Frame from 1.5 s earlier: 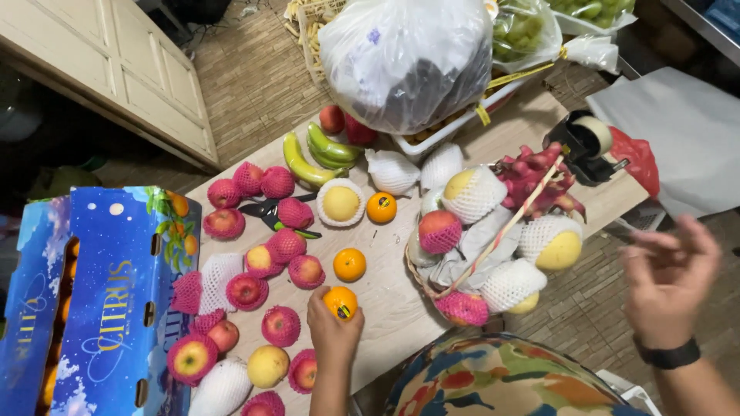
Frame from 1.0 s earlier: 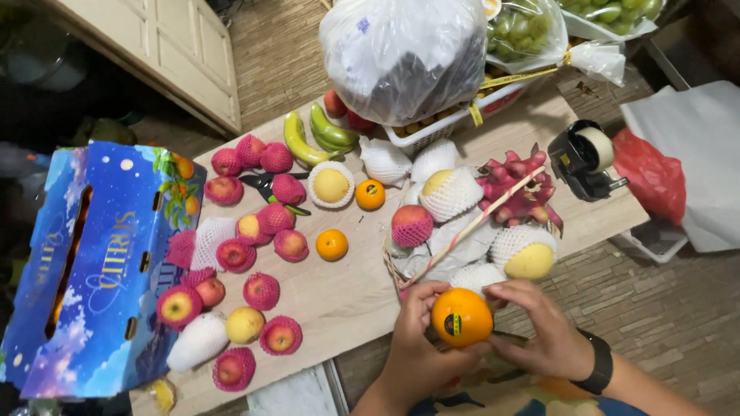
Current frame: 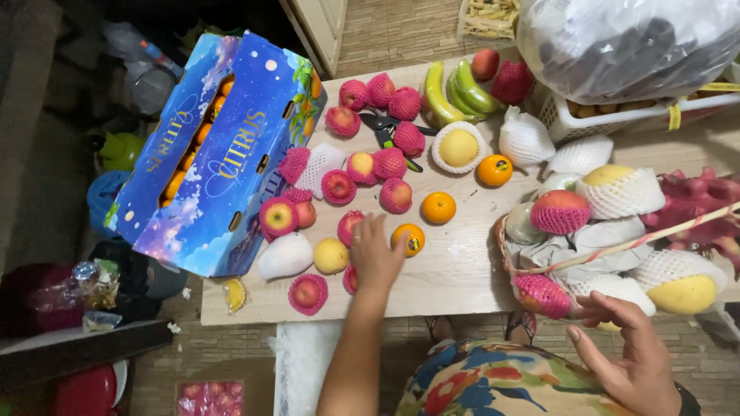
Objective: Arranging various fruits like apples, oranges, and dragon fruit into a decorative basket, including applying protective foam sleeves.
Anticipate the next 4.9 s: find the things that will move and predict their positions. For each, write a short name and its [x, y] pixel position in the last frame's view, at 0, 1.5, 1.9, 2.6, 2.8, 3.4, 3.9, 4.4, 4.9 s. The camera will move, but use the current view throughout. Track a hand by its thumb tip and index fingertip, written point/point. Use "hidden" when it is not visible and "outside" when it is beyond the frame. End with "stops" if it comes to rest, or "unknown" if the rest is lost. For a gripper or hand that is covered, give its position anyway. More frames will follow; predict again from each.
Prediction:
orange with black sticker: [408, 240] [408, 240] [408, 240] [408, 240] [408, 240] [409, 234] [627, 290] [628, 277] [607, 273]
red apple in pink foam net: [395, 195] [643, 316] [659, 260] [636, 257] [641, 255] [643, 254] [639, 257] [649, 258] [651, 254]
left hand: [405, 233]/[382, 214] [682, 362]/[642, 284] [609, 324]/[591, 277] [522, 310]/[515, 284] [479, 298]/[471, 277] [416, 246]/[401, 217] [632, 316]/[627, 275] [629, 299]/[634, 270] [495, 266]/[492, 243]
right hand: [576, 337]/[596, 294] [623, 346]/[667, 304] [637, 285]/[694, 243] [620, 282]/[666, 242] [616, 285]/[676, 239] [624, 279]/[664, 247] [636, 286]/[661, 252] [636, 301]/[660, 276] [619, 303]/[628, 280]

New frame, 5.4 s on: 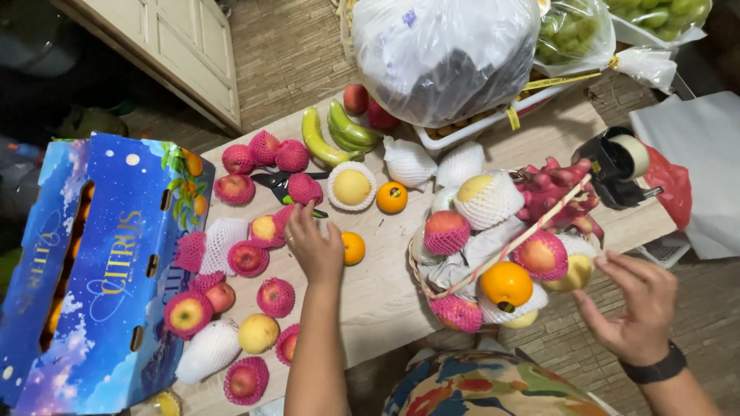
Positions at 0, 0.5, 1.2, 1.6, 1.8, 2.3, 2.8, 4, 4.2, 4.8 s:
plastic-wrapped yellow-green bananas: [319, 141] [319, 141] [319, 141] [311, 131] [316, 131] [282, 137] [438, 314] [466, 239] [474, 237] [475, 234]
left hand: [328, 224]/[312, 203] [402, 286]/[409, 267] [324, 162]/[298, 143] [323, 133]/[303, 142] [327, 136]/[305, 141] [274, 156]/[287, 142] [426, 317]/[432, 273] [451, 250]/[446, 220] [464, 246]/[460, 217] [467, 240]/[459, 207]
right hand: [576, 292]/[602, 264] [602, 285]/[632, 258] [642, 328]/[682, 311] [627, 343]/[668, 327] [623, 358]/[656, 338] [601, 319]/[630, 298] [515, 346]/[511, 266] [608, 235]/[623, 205] [557, 230]/[560, 203] [543, 212]/[534, 206]

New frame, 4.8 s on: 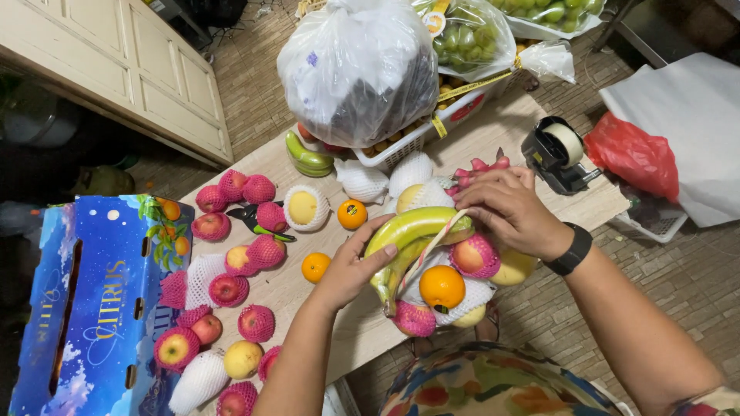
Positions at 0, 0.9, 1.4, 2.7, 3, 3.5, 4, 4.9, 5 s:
orange with black sticker: [442, 287] [442, 287] [442, 287] [424, 314] [424, 312] [434, 301] [430, 306] stops
red apple in pink foam net: [474, 254] [476, 263] [485, 273] [480, 270] stops
plastic-wrapped yellow-green bananas: [407, 239] [412, 247] [421, 248] [390, 260] [394, 257] [409, 250] [407, 252] [415, 263] [420, 264]
left hand: [396, 246]/[393, 215] [398, 264]/[391, 227] [408, 262]/[400, 224] [439, 335]/[425, 306] [446, 329]/[417, 301] [462, 319]/[425, 286] [449, 329]/[433, 306] [366, 334]/[333, 319] [346, 296]/[331, 269]
right hand: [466, 210]/[458, 206] [473, 283]/[480, 240] [486, 296]/[485, 253] [409, 284]/[368, 233] [414, 265]/[385, 239] [433, 256]/[399, 236] [428, 259]/[389, 235] [425, 290]/[399, 242] [445, 340]/[408, 240]

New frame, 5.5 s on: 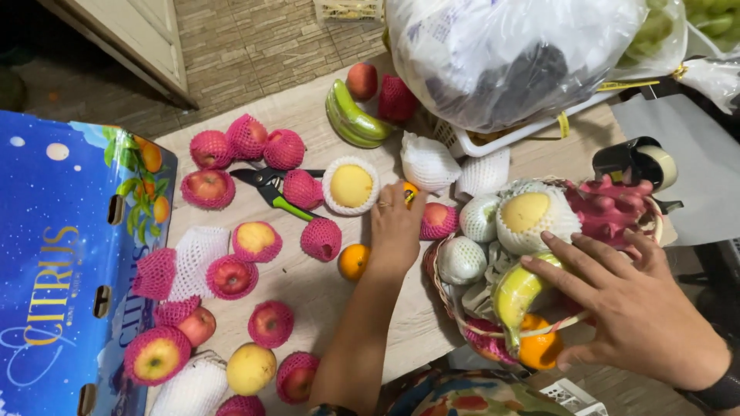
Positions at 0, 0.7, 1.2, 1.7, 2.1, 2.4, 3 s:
plastic-wrapped yellow-green bananas: [524, 284] [526, 290] [528, 291] [523, 287] [537, 276] stops
red apple in pink foam net: [437, 221] [471, 234] [500, 251] [500, 251] [500, 253] [514, 261] [514, 261]
left hand: [399, 230]/[422, 194] [486, 267]/[471, 208] [484, 277]/[506, 230] [481, 289]/[497, 230] [463, 291]/[487, 232] [446, 296]/[441, 239] outside
right hand: [555, 372]/[527, 259] [555, 371]/[533, 264] [554, 368]/[535, 265] [543, 356]/[528, 261] [624, 321]/[652, 207] unknown

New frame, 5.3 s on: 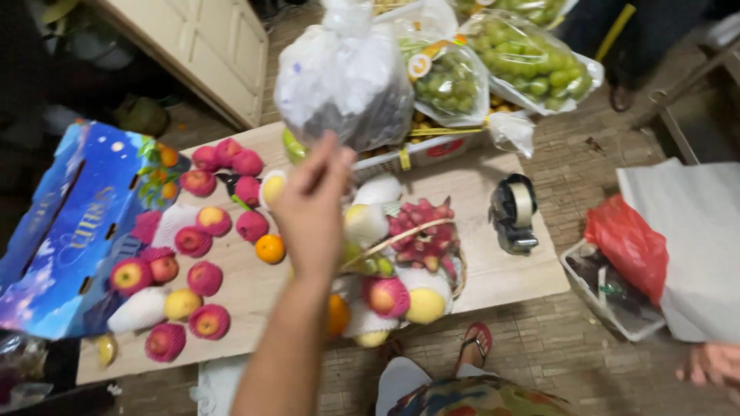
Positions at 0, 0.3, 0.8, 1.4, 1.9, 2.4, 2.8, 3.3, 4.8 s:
strip of clear tape: hidden [391, 179] [319, 181] [355, 186] [347, 198] [345, 204] [307, 194] hidden [277, 203]
left hand: [349, 158]/[336, 140] [201, 138]/[175, 137] [193, 178]/[148, 179] [236, 168]/[190, 161] [235, 173]/[188, 163] [231, 185]/[185, 173] [224, 186]/[187, 173] [216, 194]/[193, 173] [310, 242]/[313, 210]

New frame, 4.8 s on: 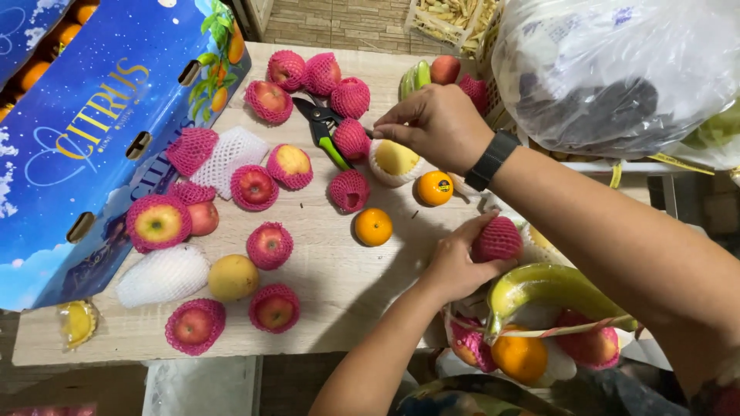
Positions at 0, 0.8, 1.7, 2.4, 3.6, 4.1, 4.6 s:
red apple in pink foam net: [497, 239] hidden [505, 241] [507, 245] [514, 243] [503, 239] [555, 237]
strip of clear tape: [486, 200] hidden hidden [537, 268] hidden hidden hidden
left hand: [516, 264]/[497, 213] [497, 253]/[480, 228] [474, 256]/[468, 209] [475, 242]/[493, 220] [492, 238]/[498, 219] [489, 205]/[479, 219] [557, 208]/[520, 225]
right hand: [373, 131]/[377, 125] [353, 198]/[355, 195] [379, 289]/[392, 290] [413, 334]/[424, 340] outside/[724, 280] [654, 251]/[656, 232] [654, 258]/[651, 250]

